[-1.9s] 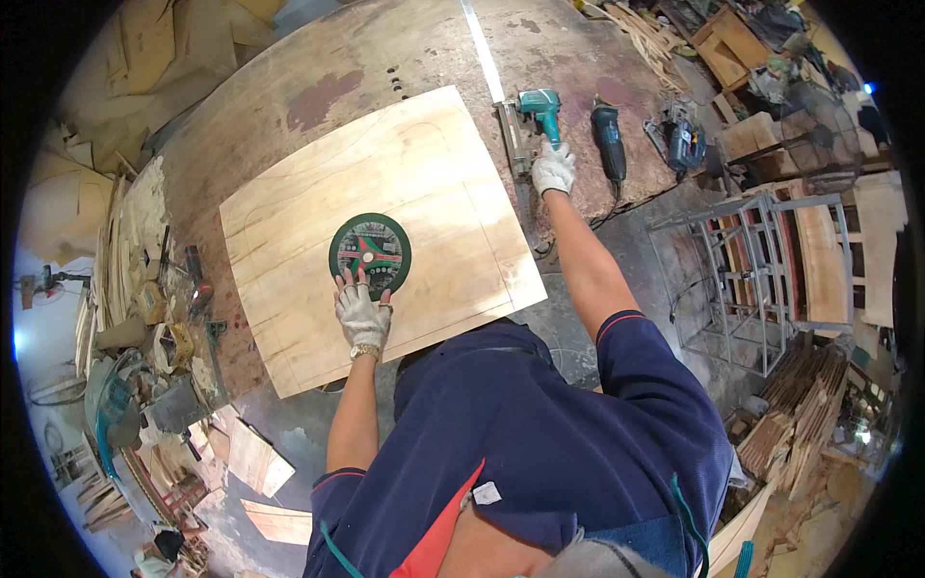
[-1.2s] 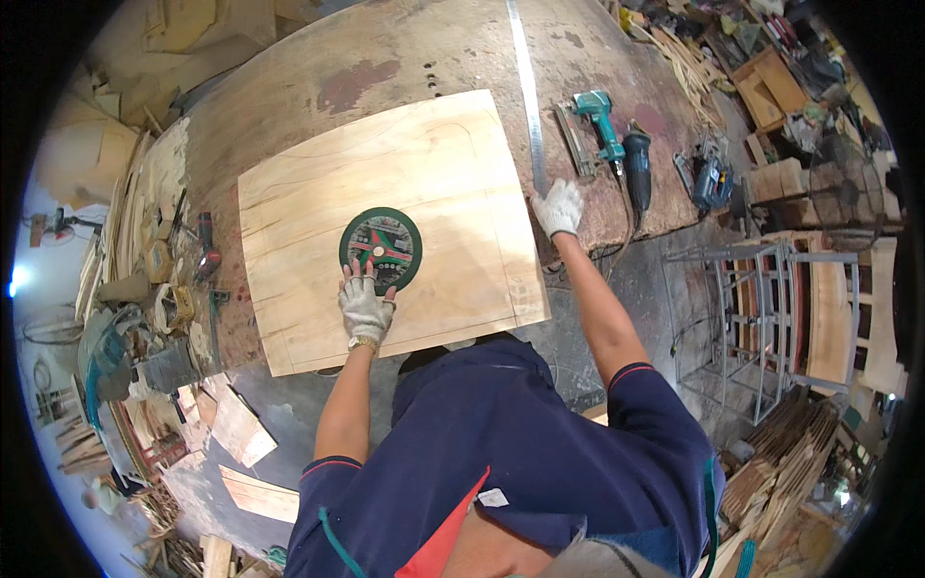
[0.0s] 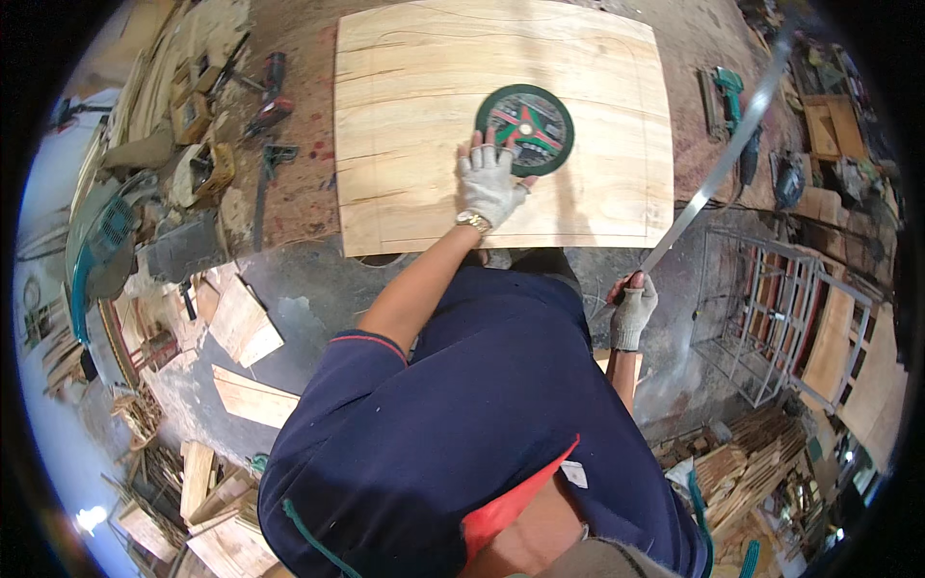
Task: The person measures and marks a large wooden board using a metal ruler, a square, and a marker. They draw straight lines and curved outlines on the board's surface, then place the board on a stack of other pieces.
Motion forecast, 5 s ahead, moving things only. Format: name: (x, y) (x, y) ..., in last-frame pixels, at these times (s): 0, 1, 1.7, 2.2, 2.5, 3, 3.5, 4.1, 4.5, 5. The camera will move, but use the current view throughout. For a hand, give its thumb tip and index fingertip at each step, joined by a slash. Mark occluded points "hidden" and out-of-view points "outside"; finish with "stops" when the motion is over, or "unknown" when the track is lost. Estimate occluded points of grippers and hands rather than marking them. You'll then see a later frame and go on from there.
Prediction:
long steel ruler: (718, 173) (558, 232) (540, 220) (535, 214) (536, 213) (535, 213) (536, 213) (561, 273) (539, 313) (541, 313)
left hand: (533, 179)/(507, 137) (519, 171)/(497, 118) stops
right hand: (639, 271)/(623, 283) (554, 258)/(552, 275) (535, 242)/(531, 260) (530, 241)/(527, 256) (529, 242)/(525, 256) (529, 242)/(526, 254) (529, 241)/(524, 254) (550, 302)/(548, 321) (529, 371)/(529, 386) (529, 371)/(528, 379)

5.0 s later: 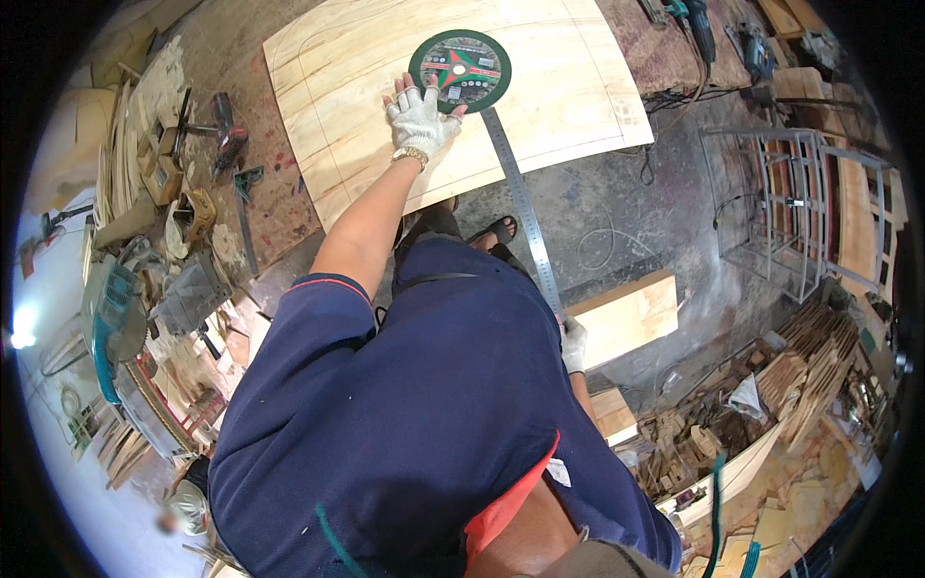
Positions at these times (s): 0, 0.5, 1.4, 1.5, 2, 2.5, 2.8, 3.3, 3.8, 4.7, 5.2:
long steel ruler: (536, 243) (539, 237) (547, 81) (538, 80) (512, 84) (502, 65) (486, 71) (489, 74) (485, 74) stops
left hand: (463, 109)/(430, 75) (463, 109)/(430, 75) (460, 115)/(429, 87) (451, 106)/(417, 82) (340, 159)/(323, 170) (323, 159)/(310, 168) (308, 151)/(298, 165) stops
right hand: (553, 315)/(556, 324) (559, 317)/(560, 329) (632, 162)/(639, 183) (621, 140)/(628, 153) (586, 87)/(603, 94) (564, 54)/(582, 57) (532, 60)/(556, 61) (535, 55)/(547, 54) stops

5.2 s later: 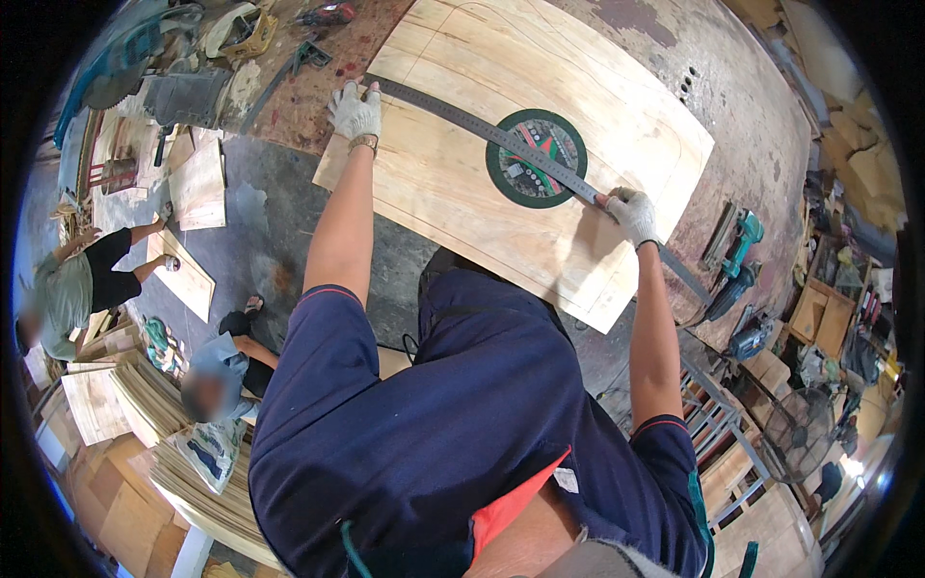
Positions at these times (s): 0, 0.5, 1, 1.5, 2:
right hand: (601, 197)/(609, 206) (535, 213)/(583, 163) (533, 213)/(573, 163) stops

